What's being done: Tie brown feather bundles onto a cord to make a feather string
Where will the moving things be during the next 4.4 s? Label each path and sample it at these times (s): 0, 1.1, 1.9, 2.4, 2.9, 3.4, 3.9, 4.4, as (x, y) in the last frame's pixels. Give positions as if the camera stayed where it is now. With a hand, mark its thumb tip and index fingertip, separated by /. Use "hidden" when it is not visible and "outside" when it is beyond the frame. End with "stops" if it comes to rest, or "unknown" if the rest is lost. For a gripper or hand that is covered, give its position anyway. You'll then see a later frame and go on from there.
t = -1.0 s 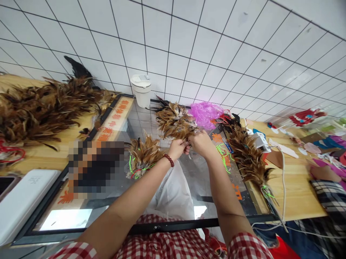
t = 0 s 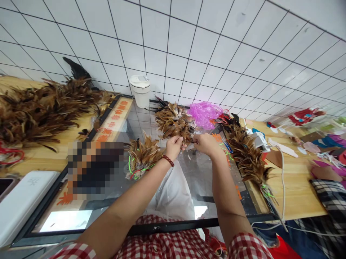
left hand: (185, 137)/(185, 141) (179, 133)/(180, 136) (186, 136)/(185, 139) (185, 136)/(184, 138) (183, 135)/(183, 138) (186, 136)/(184, 140) (183, 135)/(183, 138) (187, 137)/(185, 141)
right hand: (197, 143)/(195, 143) (194, 140)/(190, 140) (191, 130)/(193, 131) (185, 141)/(186, 141) (186, 139)/(186, 137) (187, 134)/(187, 135) (196, 131)/(193, 131) (190, 135)/(187, 137)

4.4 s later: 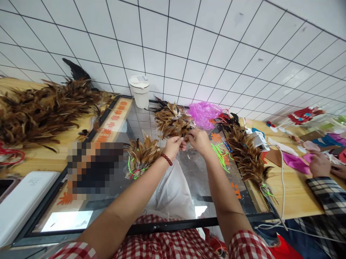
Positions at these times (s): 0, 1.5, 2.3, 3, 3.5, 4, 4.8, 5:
left hand: (186, 137)/(184, 141) (189, 141)/(191, 143) (182, 137)/(183, 137) (187, 140)/(184, 146) (184, 134)/(183, 133) (183, 133)/(183, 136) (189, 138)/(188, 142) (188, 138)/(187, 142)
right hand: (189, 135)/(186, 137) (186, 138)/(189, 139) (184, 138)/(186, 121) (187, 143)/(179, 139) (185, 133)/(185, 139) (186, 138)/(187, 142) (187, 136)/(183, 135) (186, 136)/(182, 135)

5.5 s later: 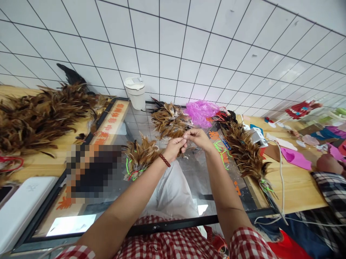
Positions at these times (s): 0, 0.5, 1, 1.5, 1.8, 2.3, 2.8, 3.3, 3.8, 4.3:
left hand: (188, 139)/(187, 144) (184, 137)/(185, 140) (186, 139)/(187, 142) (177, 133)/(179, 136) (183, 136)/(184, 139) (185, 137)/(185, 141) (184, 136)/(184, 142) (186, 137)/(186, 142) (183, 135)/(184, 139) (182, 134)/(183, 138)
right hand: (184, 136)/(185, 139) (195, 148)/(193, 150) (189, 137)/(182, 131) (192, 145)/(191, 145) (191, 140)/(189, 142) (189, 137)/(185, 139) (188, 135)/(184, 136) (186, 135)/(182, 133) (198, 141)/(198, 137) (197, 139)/(191, 141)

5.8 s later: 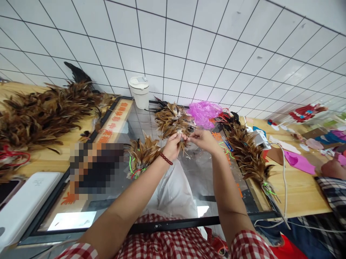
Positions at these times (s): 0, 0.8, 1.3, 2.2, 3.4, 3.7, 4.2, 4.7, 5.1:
small brown feather bundle: (182, 142) (182, 143) (184, 143) (184, 146) (189, 145) (189, 147) (193, 153) (189, 143) (184, 140)
short neon green cord: hidden hidden hidden hidden (202, 143) (196, 148) (199, 158) (192, 135) (188, 136)
left hand: (184, 134)/(183, 138) (186, 134)/(186, 138) (188, 138)/(186, 144) (190, 138)/(189, 143) (193, 137)/(192, 143) (196, 138)/(193, 145) (204, 149)/(200, 156) (193, 135)/(192, 143) (187, 134)/(186, 140)
right hand: (189, 139)/(189, 140) (187, 136)/(186, 139) (186, 139)/(185, 134) (185, 135)/(187, 138) (210, 132)/(207, 128) (203, 133)/(200, 128) (192, 136)/(192, 133) stops

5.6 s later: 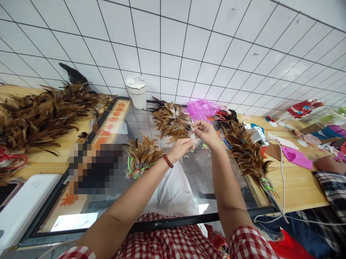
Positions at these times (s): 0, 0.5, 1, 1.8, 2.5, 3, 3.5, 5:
small brown feather bundle: (189, 144) (179, 135) (177, 136) (179, 138) (180, 137) (178, 136) (179, 137) (178, 134)
short neon green cord: (192, 135) (182, 129) (183, 131) (183, 136) (186, 134) (182, 130) (185, 129) (181, 133)
left hand: (195, 140)/(193, 149) (180, 128)/(182, 132) (178, 126)/(180, 130) (183, 130)/(180, 131) (186, 130)/(184, 136) (182, 128)/(181, 131) (183, 128)/(183, 133) (180, 127)/(180, 128)
right hand: (191, 129)/(193, 127) (181, 134)/(183, 132) (183, 134)/(186, 134) (185, 131)/(184, 131) (187, 127)/(186, 130) (183, 132)/(184, 134) (189, 130)/(188, 129) (183, 130)/(183, 130)

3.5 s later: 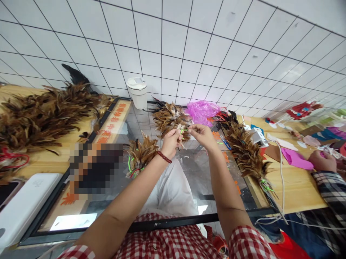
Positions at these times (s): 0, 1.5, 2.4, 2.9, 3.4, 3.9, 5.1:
short neon green cord: (185, 129) (181, 133) (184, 123) (173, 128) (175, 129) (185, 129) (182, 133)
left hand: (183, 129)/(183, 133) (180, 127)/(180, 128) (184, 128)/(183, 135) (181, 125)/(180, 134) (172, 122)/(172, 132) (187, 135)/(184, 140) (191, 137)/(186, 144)
right hand: (189, 130)/(188, 130) (183, 130)/(183, 131) (185, 129)/(185, 131) (182, 134)/(180, 132) (181, 133)/(182, 135) (188, 129)/(188, 131) (189, 133)/(189, 128)

